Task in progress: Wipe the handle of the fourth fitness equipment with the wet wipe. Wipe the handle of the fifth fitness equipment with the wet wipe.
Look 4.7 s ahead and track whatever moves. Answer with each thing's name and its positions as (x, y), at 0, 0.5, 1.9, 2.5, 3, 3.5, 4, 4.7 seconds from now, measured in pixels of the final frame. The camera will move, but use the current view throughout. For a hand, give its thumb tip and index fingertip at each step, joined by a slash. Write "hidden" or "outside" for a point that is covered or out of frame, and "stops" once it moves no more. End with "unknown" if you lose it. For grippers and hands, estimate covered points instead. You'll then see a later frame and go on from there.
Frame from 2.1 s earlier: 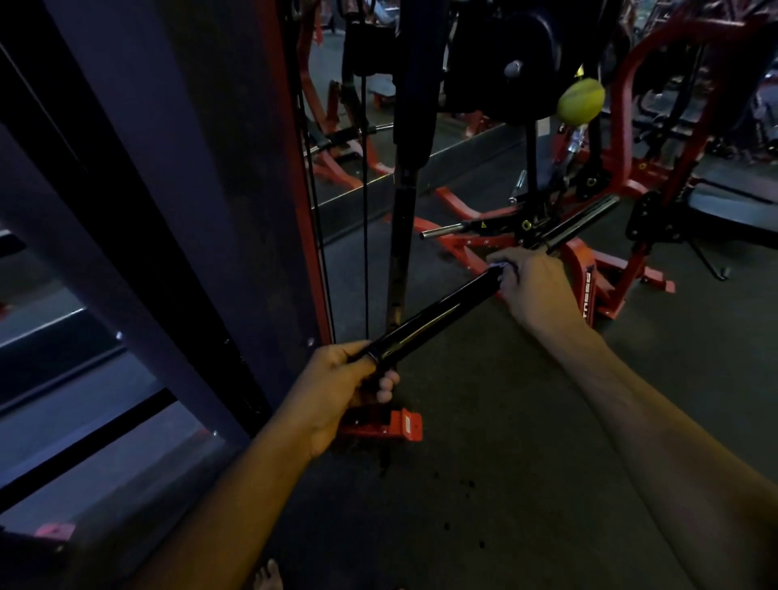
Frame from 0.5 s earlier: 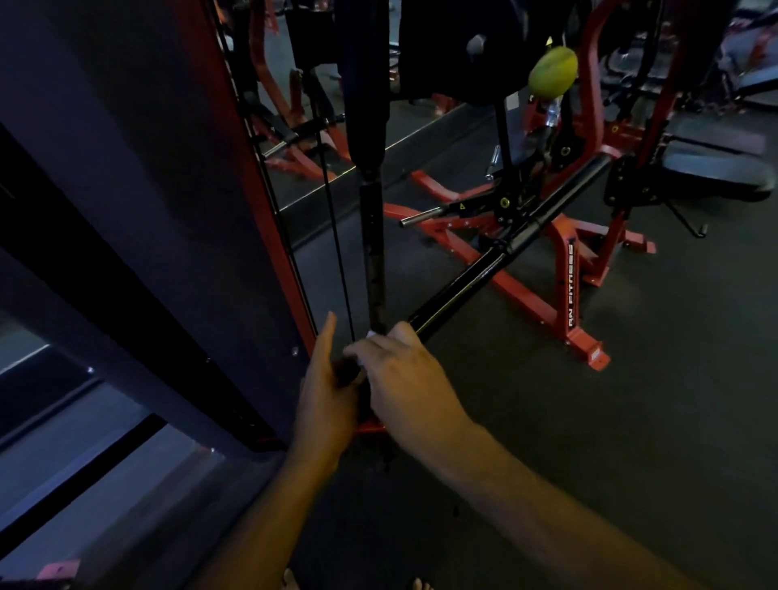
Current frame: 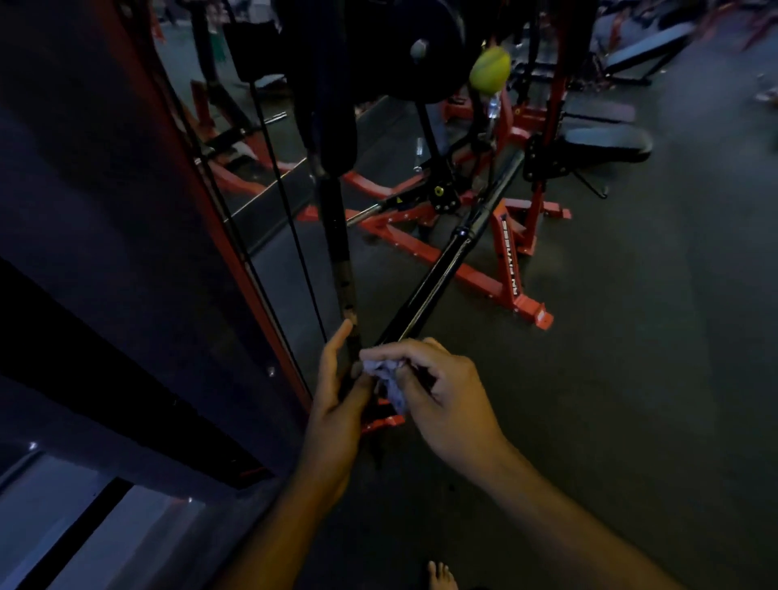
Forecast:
crumpled grey wet wipe: (387, 380) (522, 465) hidden hidden hidden hidden hidden hidden
black straight cable bar handle: (463, 237) (457, 258) hidden hidden hidden hidden hidden hidden
left hand: (371, 368)/(354, 323) (512, 468)/(528, 451) unknown
right hand: (398, 361)/(370, 349) (545, 463)/(530, 434) unknown

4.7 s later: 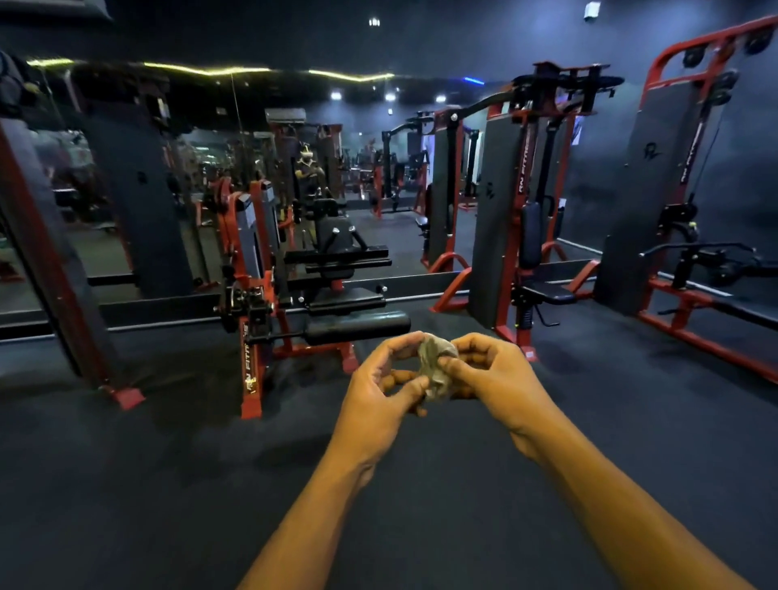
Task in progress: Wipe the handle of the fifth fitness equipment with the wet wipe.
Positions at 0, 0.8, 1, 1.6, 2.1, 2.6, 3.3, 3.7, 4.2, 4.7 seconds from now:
crumpled grey wet wipe: (435, 364) (418, 268) (422, 254) (413, 243) (416, 235) (404, 228) (355, 229) stops
left hand: (425, 382)/(426, 338) (415, 269)/(415, 263) (417, 254)/(416, 250) (410, 243)/(410, 240) (412, 236)/(413, 236) (394, 231)/(396, 232) (350, 225)/(346, 227) (348, 227)/(343, 231) (361, 233)/(356, 236) (360, 240)/(359, 241)
right hand: (441, 359)/(439, 353) (417, 264)/(416, 262) (423, 250)/(420, 250) (412, 243)/(412, 240) (417, 233)/(417, 230) (404, 227)/(404, 225) (355, 231)/(355, 228) (357, 230)/(354, 230) (354, 234)/(355, 231) (357, 228)/(356, 228)

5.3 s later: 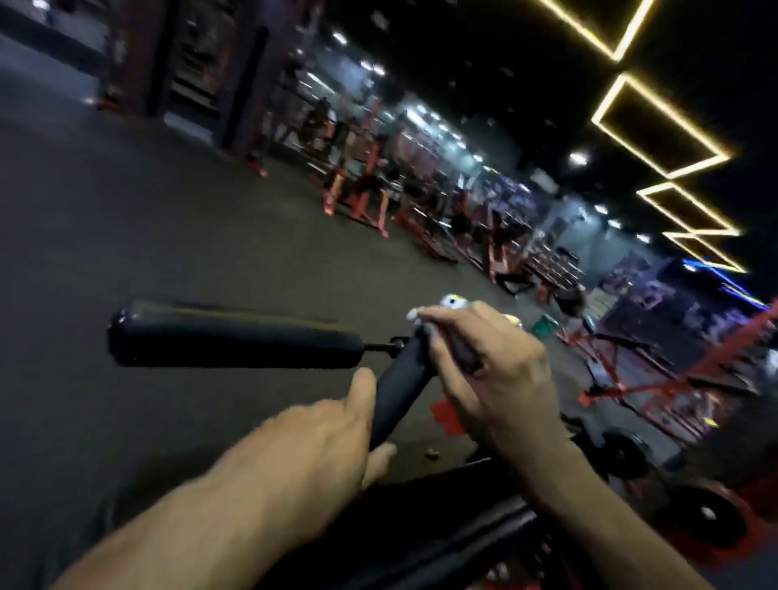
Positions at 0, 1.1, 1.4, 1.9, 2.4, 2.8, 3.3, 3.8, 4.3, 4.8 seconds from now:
crumpled grey wet wipe: (416, 316) (428, 334) (428, 343) (413, 370) (390, 377) (387, 406) (339, 466) (341, 483) (432, 335) (329, 479)
left hand: (405, 449)/(373, 420) (393, 444)/(341, 425) (397, 445)/(338, 447) (398, 463)/(326, 446) (414, 492)/(299, 479) (412, 512)/(314, 465) (374, 516)/(279, 487) (367, 503)/(290, 505) (418, 490)/(314, 482) (353, 505)/(369, 359)
right hand: (427, 329)/(417, 316) (440, 359)/(428, 343) (441, 348)/(425, 344) (435, 393)/(422, 351) (397, 411)/(386, 385) (409, 441)/(376, 403) (362, 507)/(347, 470) (351, 506)/(339, 483) (450, 337)/(439, 329) (331, 510)/(340, 503)

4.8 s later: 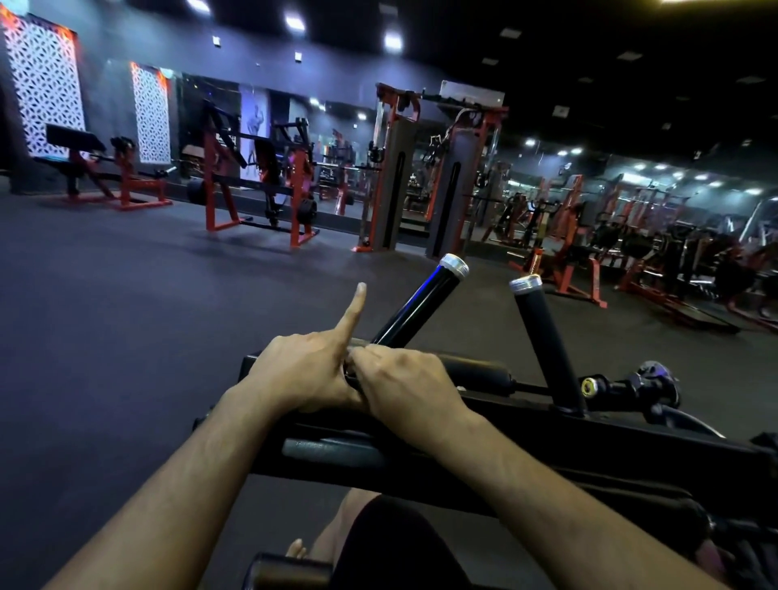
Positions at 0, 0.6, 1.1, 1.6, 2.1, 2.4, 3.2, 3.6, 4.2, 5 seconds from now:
crumpled grey wet wipe: (351, 360) (454, 267) (424, 303) (374, 352) (375, 334) (356, 358) (538, 307) (542, 303) (559, 343) (566, 383)
left hand: (375, 392)/(366, 281) (399, 412)/(383, 302) (401, 410)/(383, 302) (399, 406)/(378, 303) (398, 405)/(380, 321) (386, 396)/(376, 305) (509, 342)/(534, 266) (501, 346)/(537, 266) (506, 335)/(527, 262) (514, 339)/(520, 269)
right hand: (355, 384)/(358, 378) (466, 282)/(468, 276) (428, 324)/(432, 324) (379, 364)/(382, 367) (387, 348)/(379, 343) (367, 374)/(351, 368) (552, 313)/(547, 293) (554, 300)/(549, 285) (578, 347)/(568, 337) (594, 406)/(578, 379)

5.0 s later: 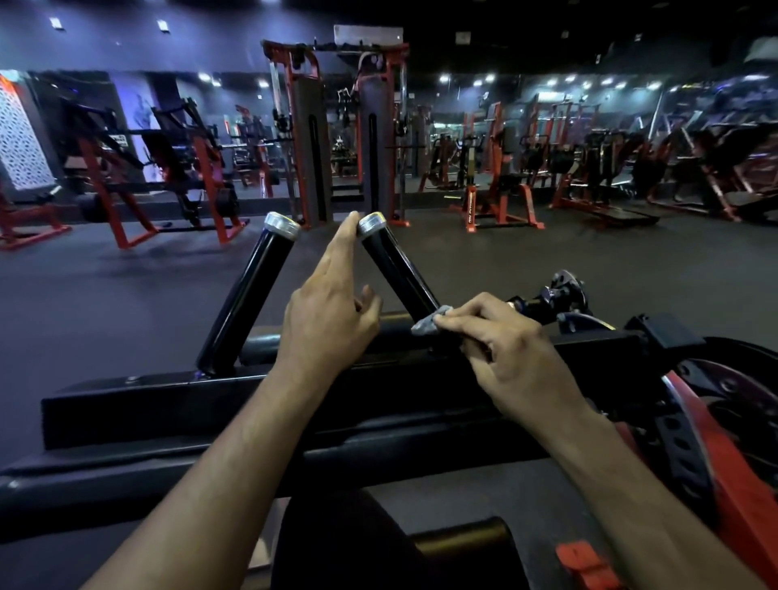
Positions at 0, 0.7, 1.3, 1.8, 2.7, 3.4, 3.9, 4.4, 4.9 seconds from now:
crumpled grey wet wipe: (430, 321) (434, 312) (366, 234) (384, 294) hidden hidden hidden (392, 215) (446, 313)
left hand: (371, 289)/(353, 209) (366, 293)/(350, 207) (337, 308)/(351, 209) (365, 308)/(378, 285) (374, 316)/(382, 297) (377, 317)/(381, 303) (378, 318)/(379, 300) (371, 311)/(370, 307) (373, 296)/(370, 294)
right hand: (463, 338)/(439, 314) (460, 319)/(443, 305) (377, 232)/(378, 225) (408, 282)/(404, 283) (423, 355)/(422, 351) (374, 245)/(386, 259) (439, 346)/(439, 343) (408, 218)/(389, 200) (469, 326)/(445, 308)

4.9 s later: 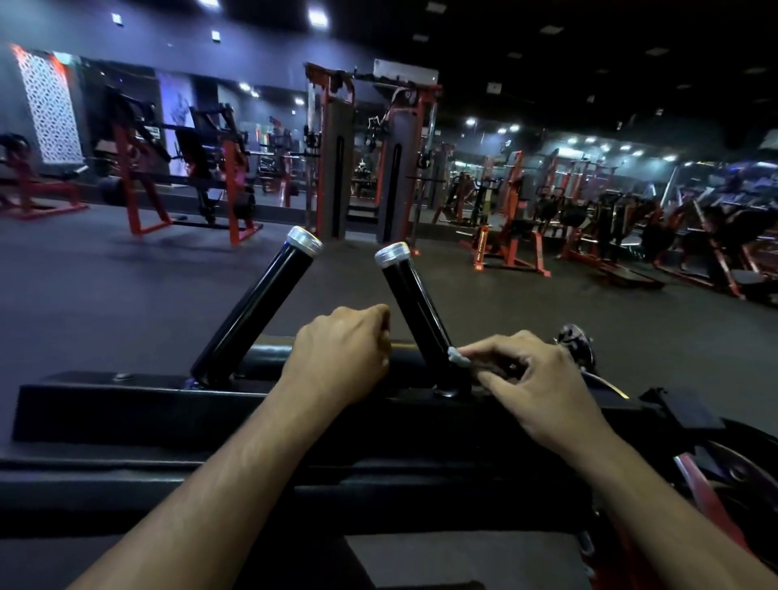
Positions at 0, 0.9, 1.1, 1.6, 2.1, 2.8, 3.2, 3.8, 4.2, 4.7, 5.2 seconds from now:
crumpled grey wet wipe: (458, 356) (438, 295) (409, 244) (416, 254) (418, 262) (442, 292) (423, 264) (467, 360) (458, 345) (413, 251) (443, 318)
left hand: (384, 327)/(381, 324) (385, 331)/(381, 328) (382, 331)/(377, 324) (384, 335)/(380, 321) (382, 328)/(376, 321) (390, 322)/(381, 322) (374, 333)/(383, 326) (397, 351)/(397, 356) (395, 351)/(393, 357) (384, 357)/(388, 350) (383, 350)/(394, 348)
right hand: (480, 373)/(458, 351) (445, 309)/(445, 309) (413, 254)/(408, 256) (426, 254)/(403, 262) (417, 269)/(389, 270) (436, 293)/(437, 298) (415, 270)/(417, 269) (465, 375)/(479, 378) (450, 345)/(453, 346) (407, 260)/(388, 256) (441, 325)/(420, 321)

